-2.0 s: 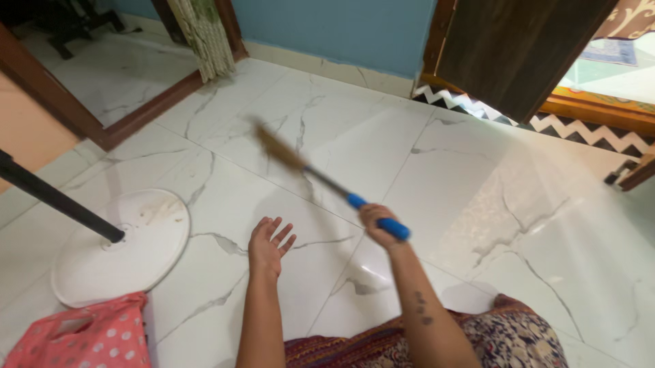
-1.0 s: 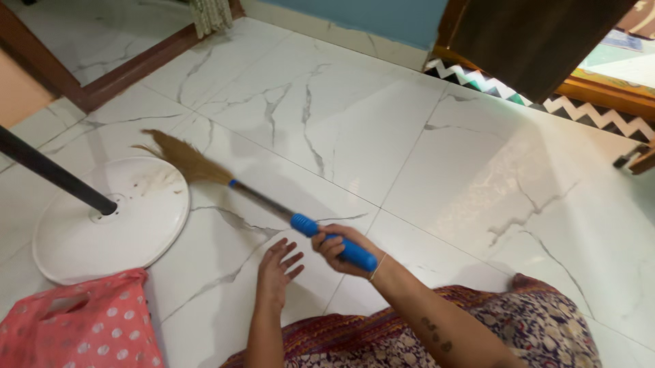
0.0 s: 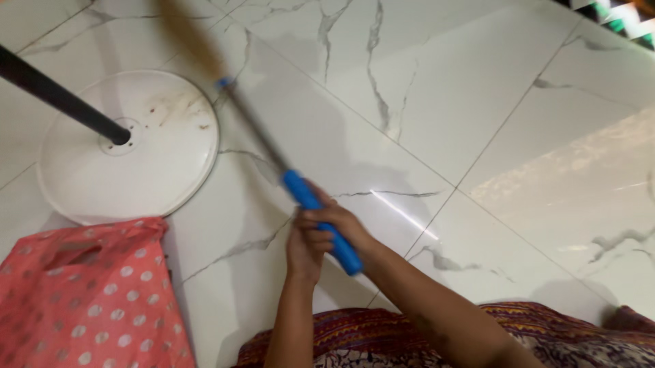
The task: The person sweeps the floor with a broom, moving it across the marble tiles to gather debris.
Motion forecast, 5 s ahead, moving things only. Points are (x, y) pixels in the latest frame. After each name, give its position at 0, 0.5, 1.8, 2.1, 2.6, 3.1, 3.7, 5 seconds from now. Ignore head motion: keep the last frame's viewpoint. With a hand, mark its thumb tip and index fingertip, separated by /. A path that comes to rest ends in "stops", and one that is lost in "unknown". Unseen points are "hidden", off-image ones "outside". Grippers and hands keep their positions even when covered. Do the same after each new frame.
grass broom with blue handle: (249, 121) (308, 51) (375, 177) (545, 135) (596, 128) (300, 151) (639, 168) (614, 158)
left hand: (294, 209)/(313, 198) (258, 211)/(275, 193) (363, 254)/(365, 231) (398, 242)/(398, 221) (469, 215)/(447, 195) (351, 205)/(328, 191) (554, 220)/(551, 199) (527, 262)/(517, 204)
right hand: (312, 213)/(304, 183) (328, 113)/(333, 102) (459, 220)/(422, 222) (574, 200)/(555, 197) (529, 216)/(516, 200) (529, 226)/(493, 197) (532, 200)/(501, 194) (547, 204)/(522, 196)

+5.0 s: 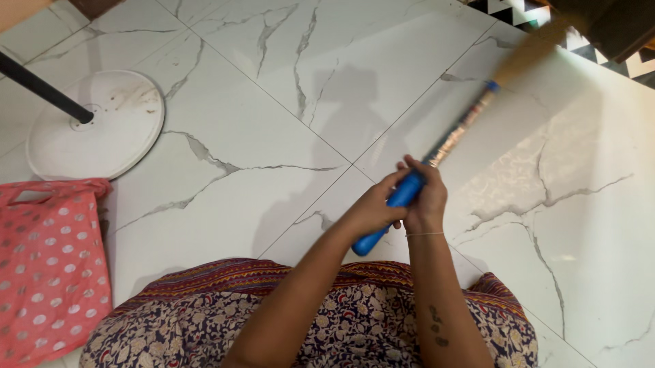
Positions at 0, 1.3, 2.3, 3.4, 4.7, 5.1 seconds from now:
grass broom with blue handle: (469, 118) (457, 84) (445, 82) (550, 126) (450, 139) (354, 98)
left hand: (404, 214)/(404, 167) (361, 193)/(351, 165) (349, 189)/(344, 167) (327, 201)/(325, 185) (395, 212)/(405, 194) (344, 177)/(339, 158)
right hand: (420, 162)/(408, 159) (400, 181)/(435, 146) (407, 185)/(435, 141) (463, 186)/(489, 165) (445, 170)/(439, 167) (431, 170)/(420, 161)

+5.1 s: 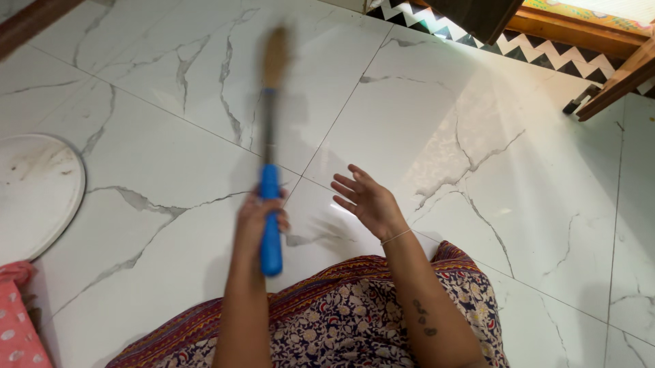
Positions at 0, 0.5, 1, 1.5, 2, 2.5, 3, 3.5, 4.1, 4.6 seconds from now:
grass broom with blue handle: (270, 123) (190, 153) (369, 145) (293, 161) (194, 181) (93, 173) outside outside outside outside
left hand: (279, 200)/(272, 182) (257, 196)/(232, 188) (364, 228)/(350, 199) (232, 219)/(241, 206) (103, 248)/(109, 233) (115, 248)/(120, 233) outside/(15, 324) outside outside (34, 364)/(39, 347)
right hand: (358, 173)/(349, 167) (339, 186)/(329, 177) (357, 204)/(348, 208) (284, 216)/(287, 217) (204, 216)/(214, 214) (92, 233)/(105, 239) outside outside outside (87, 244)/(93, 243)

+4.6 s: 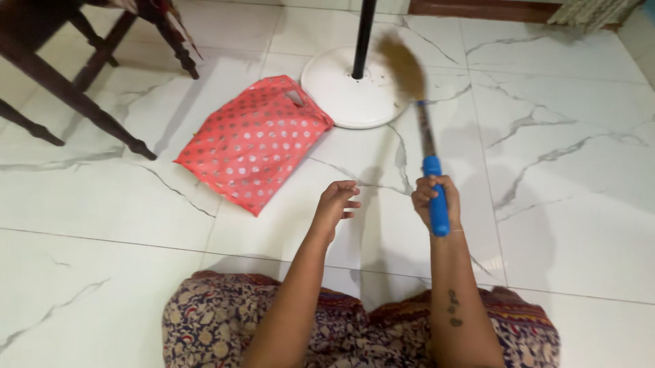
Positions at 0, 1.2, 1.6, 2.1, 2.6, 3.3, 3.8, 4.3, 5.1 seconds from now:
grass broom with blue handle: (425, 128) (442, 85) (483, 108) (420, 92) (526, 114) (485, 132) (466, 134) (412, 128) (395, 117)
left hand: (351, 192)/(354, 186) (404, 150)/(404, 147) (406, 162)/(404, 158) (411, 168)/(410, 165) (386, 169)/(389, 165) (350, 174)/(353, 170) (360, 176)/(363, 173) (399, 186)/(396, 181) (403, 177)/(393, 163)
right hand: (435, 176)/(433, 178) (438, 148)/(439, 143) (478, 147)/(477, 152) (441, 143)/(441, 149) (494, 159)/(495, 163) (476, 174)/(477, 177) (472, 171)/(473, 176) (420, 180)/(420, 186) (435, 166)/(434, 172)

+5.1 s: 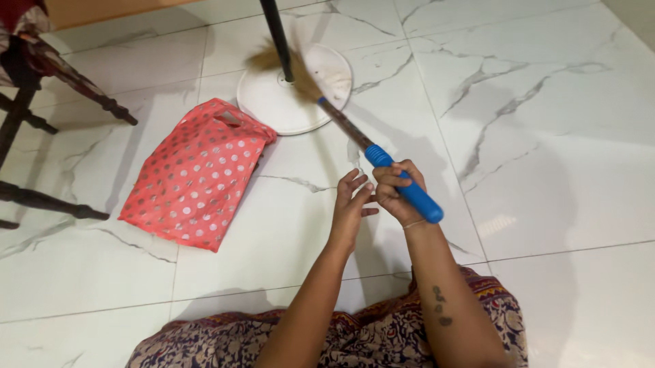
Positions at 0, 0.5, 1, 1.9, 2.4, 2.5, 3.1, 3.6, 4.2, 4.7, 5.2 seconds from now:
grass broom with blue handle: (344, 123) (489, 110) (373, 100) (397, 124) (363, 166) (381, 172) (395, 181) outside (467, 188) outside (444, 179)
left hand: (368, 184)/(356, 169) (367, 186)/(363, 174) (393, 158)/(386, 149) (270, 202)/(271, 187) (330, 208)/(333, 195) (340, 213)/(342, 201) (369, 235)/(370, 221) (417, 236)/(419, 226) (531, 254)/(508, 224) (622, 304)/(634, 298) (495, 259)/(497, 254)
right hand: (398, 164)/(399, 170) (435, 158)/(458, 143) (420, 146)/(421, 152) (416, 161)/(415, 166) (389, 195)/(391, 200) (408, 210)/(410, 216) (413, 224)/(411, 231) (637, 293)/(647, 287) (496, 242)/(485, 247) (600, 278)/(577, 258) (471, 255)/(456, 249)

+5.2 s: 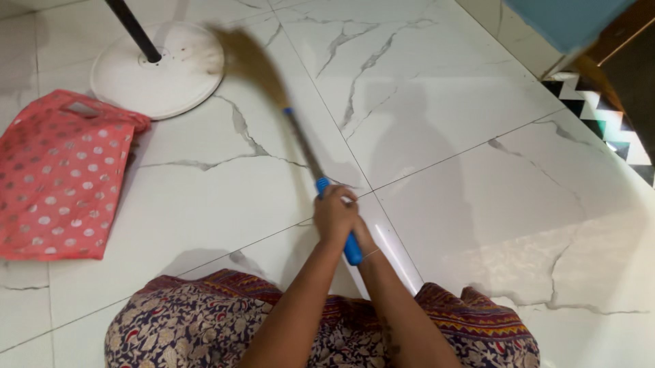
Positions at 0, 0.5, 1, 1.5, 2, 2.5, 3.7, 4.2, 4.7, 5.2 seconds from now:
grass broom with blue handle: (302, 141) (501, 191) (316, 139) (481, 134) (348, 134) (465, 124) (304, 144) (520, 213) (316, 137) (497, 180)
left hand: (353, 204)/(354, 199) (417, 221)/(419, 221) (387, 197)/(392, 194) (432, 211)/(437, 212) (397, 195)/(402, 185) (417, 207)/(430, 201) (368, 200)/(374, 196) (423, 219)/(415, 212) (399, 191)/(408, 190) (426, 211)/(425, 214)
right hand: (342, 207)/(331, 205) (410, 209)/(439, 209) (375, 193)/(360, 191) (422, 198)/(415, 190) (389, 193)/(372, 187) (416, 197)/(410, 183) (355, 205)/(342, 204) (407, 217)/(448, 223) (388, 194)/(379, 195) (415, 211)/(447, 202)

